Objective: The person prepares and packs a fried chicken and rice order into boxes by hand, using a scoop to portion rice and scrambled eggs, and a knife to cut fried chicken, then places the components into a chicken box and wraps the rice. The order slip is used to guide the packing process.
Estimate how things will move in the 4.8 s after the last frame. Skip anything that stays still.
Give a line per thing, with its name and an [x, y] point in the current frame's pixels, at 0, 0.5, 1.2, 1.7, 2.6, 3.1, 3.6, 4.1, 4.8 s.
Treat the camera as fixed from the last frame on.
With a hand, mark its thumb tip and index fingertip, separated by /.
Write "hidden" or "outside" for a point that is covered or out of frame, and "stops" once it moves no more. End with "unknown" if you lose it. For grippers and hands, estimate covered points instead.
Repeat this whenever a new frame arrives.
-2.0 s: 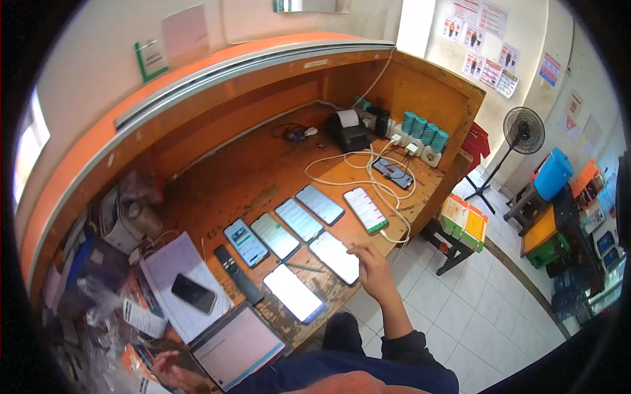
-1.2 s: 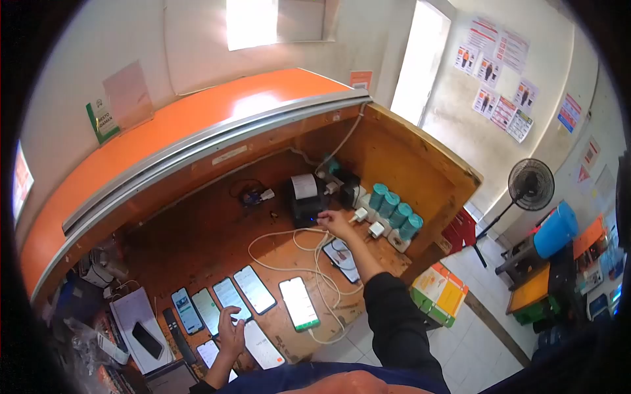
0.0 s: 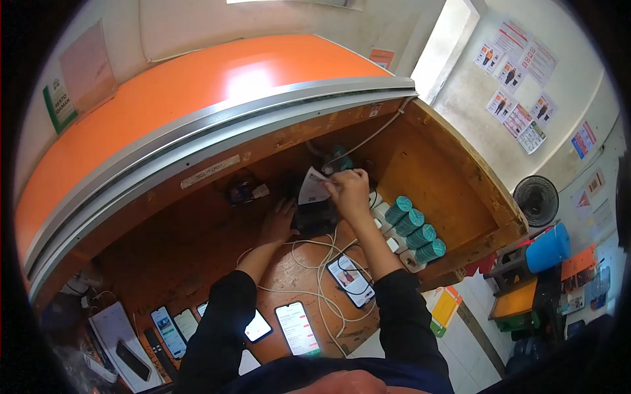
white printed order slip: [314, 187] [258, 372] outside hidden hidden hidden hidden hidden hidden
left hand: [297, 233]/[295, 206] [299, 230]/[295, 206] outside outside unknown
right hand: [324, 185]/[330, 181] [281, 370]/[275, 368] outside unknown

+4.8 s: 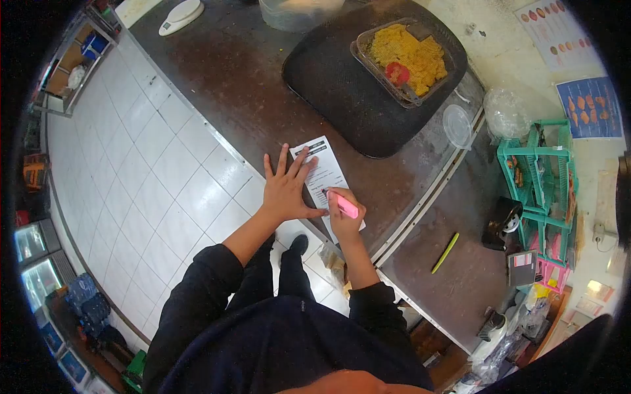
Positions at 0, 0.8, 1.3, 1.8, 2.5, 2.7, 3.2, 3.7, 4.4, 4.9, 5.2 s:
white printed order slip: [326, 183] [328, 183] [326, 190] [128, 100] hidden hidden hidden hidden hidden hidden hidden
pink highlighter: [344, 205] [347, 215] [389, 202] [389, 202] hidden hidden hidden hidden hidden hidden hidden
left hand: [323, 210]/[314, 159] [324, 211]/[313, 160] [324, 217]/[315, 165] [147, 123]/[159, 122] [70, 73]/[75, 70] [70, 72]/[75, 69] [59, 76]/[63, 73] unknown
right hand: [329, 194]/[330, 191] [336, 204]/[336, 203] [329, 192]/[351, 163] [107, 86]/[105, 68] unknown

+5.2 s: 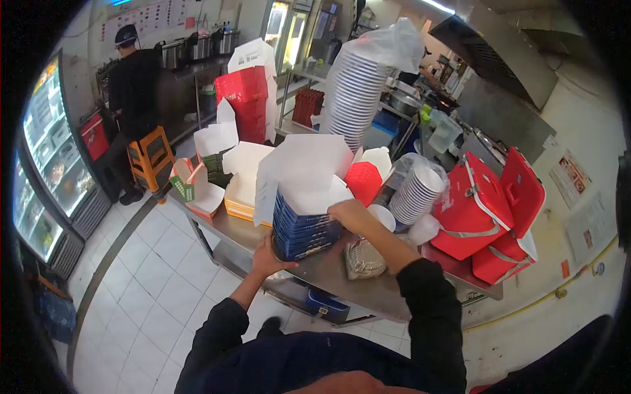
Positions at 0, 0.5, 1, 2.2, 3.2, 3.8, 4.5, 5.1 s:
blue and white takeaway box: [310, 191] [310, 191] [315, 186] [466, 293] [428, 184] [468, 169] [474, 166] [482, 170]
blue and white takeaway box: [309, 199] hidden hidden [446, 300] [422, 198] [458, 179] [465, 177] [472, 180]
red cooler lid: [488, 191] [488, 191] [488, 191] [488, 191] [495, 188] [506, 186] [503, 196] [509, 214]
left hand: [295, 266]/[269, 230] [292, 254]/[272, 221] [293, 254]/[269, 219] [452, 310]/[457, 300] [452, 196]/[450, 184] [477, 173]/[475, 167] [476, 191]/[473, 187] [486, 169]/[485, 166]
right hand: [333, 219]/[334, 216] [342, 218]/[336, 212] [340, 211]/[337, 205] [479, 320]/[478, 316] [490, 193]/[490, 182] [502, 191]/[507, 183] [491, 195]/[491, 186] [500, 186]/[497, 181]

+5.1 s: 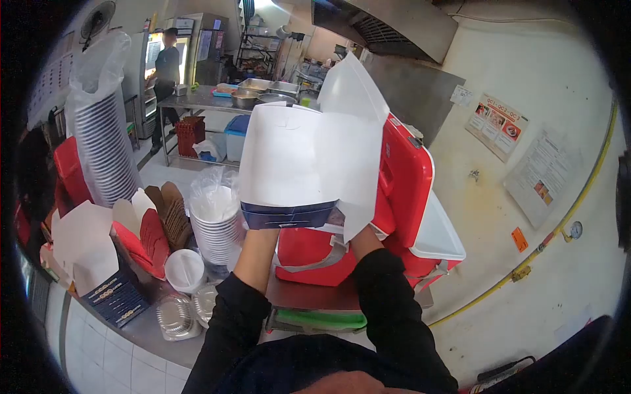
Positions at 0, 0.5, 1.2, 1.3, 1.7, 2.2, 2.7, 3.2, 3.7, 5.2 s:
blue and white takeaway box: [294, 163] [300, 159] [305, 158] [306, 158] [315, 152] [329, 143] [271, 175] outside hidden hidden
blue and white takeaway box: [292, 181] [294, 181] [298, 182] [300, 181] [311, 174] [329, 169] [287, 216] outside hidden hidden
red cooler lid: [383, 212] [388, 224] [388, 223] [387, 221] [387, 218] [384, 205] [358, 209] [358, 209] hidden hidden
paper-wrapped rice portion: hidden hidden hidden hidden hidden hidden [319, 308] outside hidden hidden
paper-wrapped rice portion: hidden hidden hidden hidden hidden [327, 214] [351, 285] outside hidden hidden
left hand: [261, 167]/[266, 160] [267, 165]/[272, 161] [272, 163]/[277, 161] [274, 160]/[281, 159] [265, 156]/[278, 154] [297, 145]/[303, 137] [223, 198]/[242, 180] outside unknown
right hand: [332, 179]/[330, 170] [347, 169]/[339, 163] [354, 171]/[343, 164] [355, 172]/[344, 165] [357, 179]/[345, 172] [342, 187]/[327, 182] [365, 282]/[337, 275] outside unknown

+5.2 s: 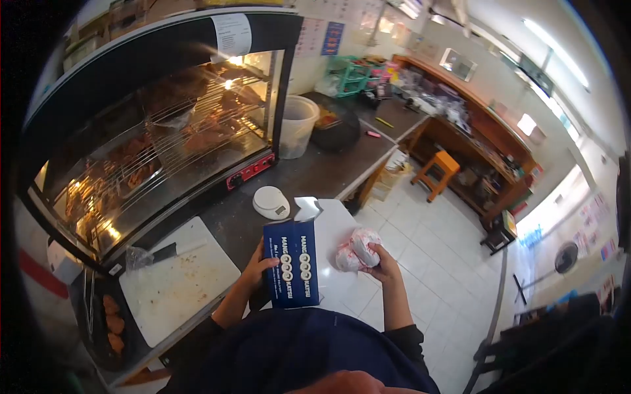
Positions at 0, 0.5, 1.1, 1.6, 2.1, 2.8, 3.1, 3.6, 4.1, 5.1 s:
blue and white takeaway box: [314, 260] [280, 181] [304, 169] [304, 169] [304, 169] [304, 169] [304, 169] [297, 176] [294, 180] [307, 181]
blue and white takeaway box: [286, 265] [227, 209] [234, 211] [234, 211] [234, 211] [234, 211] [234, 211] [234, 211] [234, 211] [231, 216]
paper-wrapped rice portion: [348, 257] [309, 158] [297, 156] [296, 175] [302, 172] [303, 175] [298, 177] [299, 185] [301, 187] [292, 183]
paper-wrapped rice portion: [366, 246] [310, 149] [300, 150] [300, 170] [328, 157] [357, 163] [353, 163] [333, 165] [326, 179] [225, 228]
left hand: [276, 262]/[273, 235] [220, 238]/[219, 229] [233, 240]/[216, 248] [263, 211]/[253, 208] [307, 183]/[301, 171] [306, 179]/[302, 180] [303, 177]/[295, 176] [304, 186]/[294, 177] [298, 179]/[292, 178] [223, 239]/[217, 241]
right hand: [370, 245]/[361, 242] [308, 155]/[307, 149] [302, 149]/[298, 150] [300, 169]/[297, 172] [332, 155]/[325, 157] [361, 161]/[353, 162] [357, 160]/[349, 162] [337, 164]/[327, 162] [330, 179]/[319, 173] [226, 221]/[231, 221]

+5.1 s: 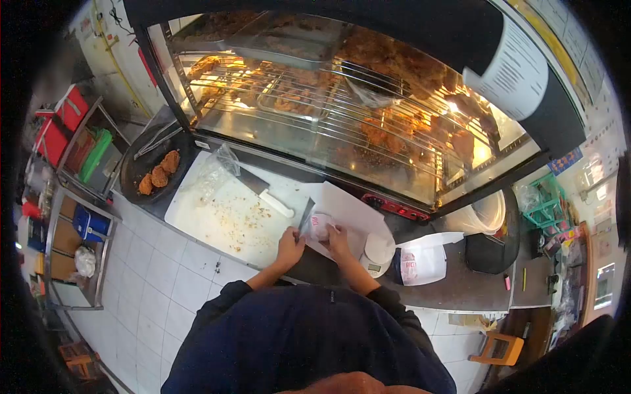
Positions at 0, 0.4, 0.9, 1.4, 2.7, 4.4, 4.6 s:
clear plastic glove: [216, 172] [216, 172] [209, 175] [280, 191] [472, 225] [436, 205] [298, 244]
breaded fried chicken cutlet: hidden hidden hidden hidden hidden [411, 164] [262, 232]
left hand: [304, 237]/[298, 231] [306, 239]/[300, 235] [234, 158]/[224, 153] [292, 214]/[294, 208] [389, 241]/[399, 212] [191, 257]/[184, 244] [169, 239]/[170, 228]
right hand: [326, 224]/[332, 225] [326, 238]/[335, 230] [316, 216]/[313, 213] [298, 184]/[288, 176] [512, 217]/[513, 192] [431, 166]/[418, 165] [272, 223]/[274, 219]

